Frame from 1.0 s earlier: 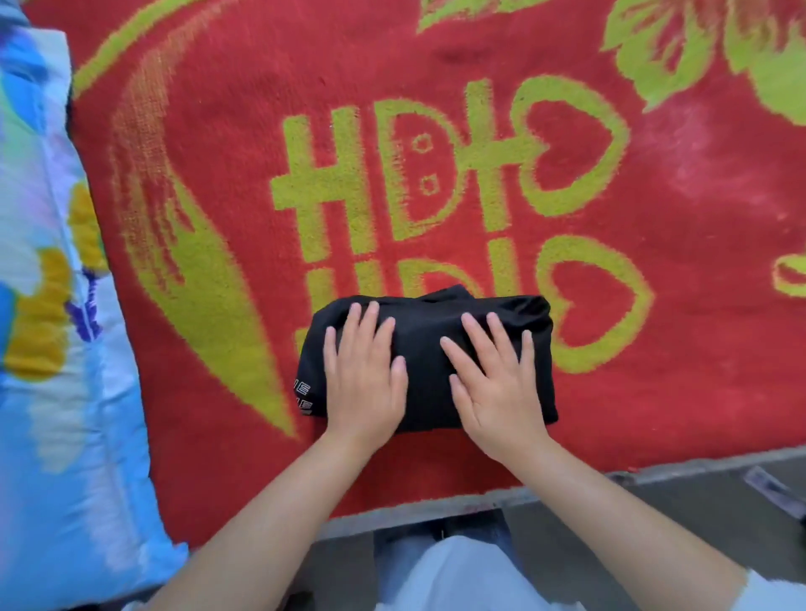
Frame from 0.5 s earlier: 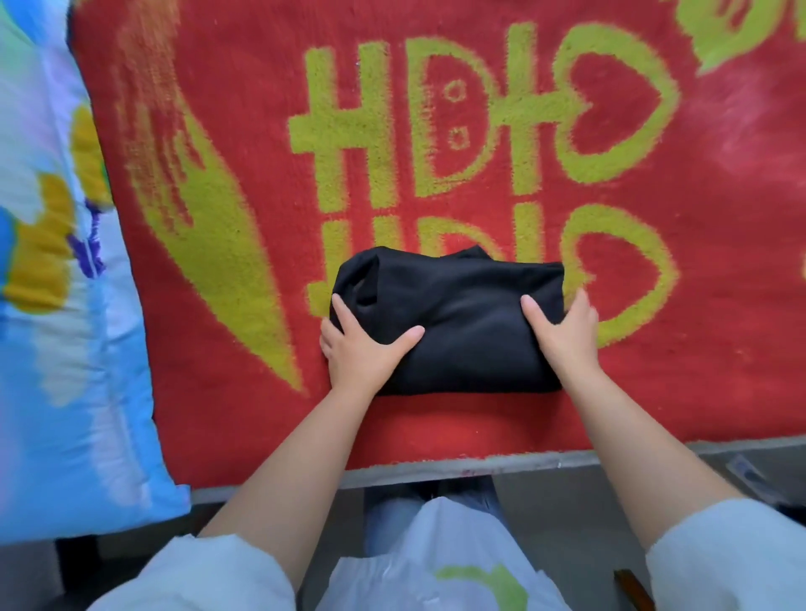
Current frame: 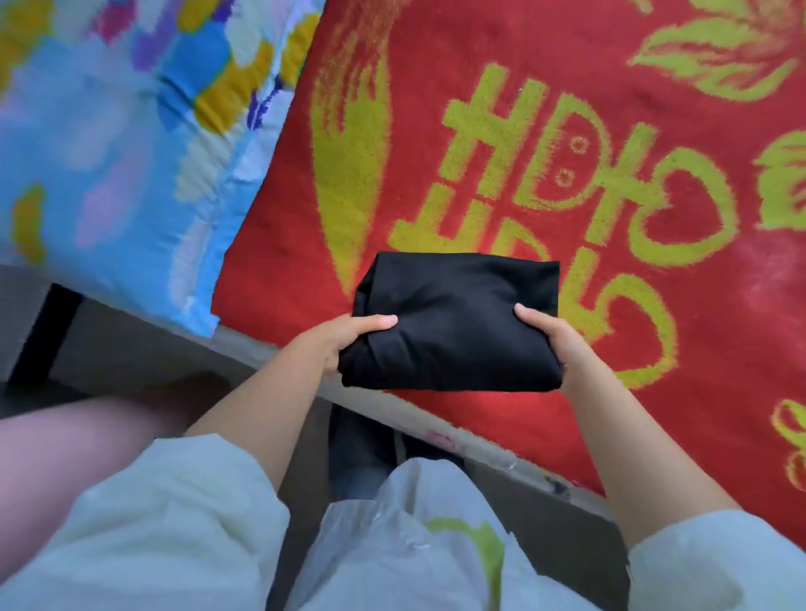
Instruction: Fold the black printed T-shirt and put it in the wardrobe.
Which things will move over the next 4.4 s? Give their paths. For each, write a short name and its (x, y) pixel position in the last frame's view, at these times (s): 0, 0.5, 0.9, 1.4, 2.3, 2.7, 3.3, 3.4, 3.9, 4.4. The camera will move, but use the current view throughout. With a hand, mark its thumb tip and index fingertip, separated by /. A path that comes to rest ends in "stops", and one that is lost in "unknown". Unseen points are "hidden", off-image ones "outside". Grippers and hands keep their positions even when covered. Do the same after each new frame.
black printed T-shirt: (453, 321) outside hidden hidden hidden hidden hidden hidden hidden hidden
left hand: (396, 325)/(400, 328) outside unknown
right hand: (511, 310)/(503, 313) outside unknown

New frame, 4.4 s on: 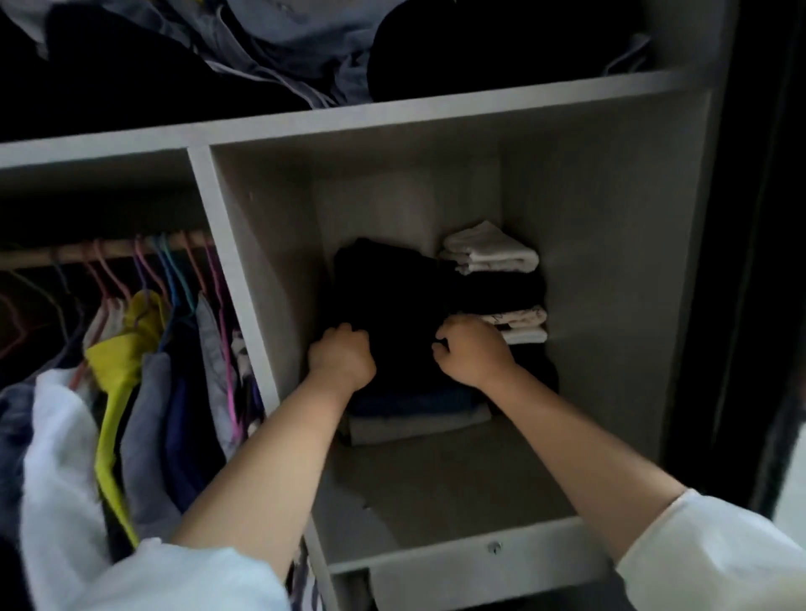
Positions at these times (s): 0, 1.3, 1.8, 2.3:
grey and white sliding wardrobe door: (762, 340) (801, 350) (526, 330) (348, 355)
left hand: (359, 351)/(356, 341) (317, 347)/(302, 304) (275, 366)/(258, 287) (101, 355)/(49, 277)
right hand: (431, 335)/(437, 338) (563, 502)/(481, 448) (567, 400)/(548, 308) (316, 418)/(302, 335)

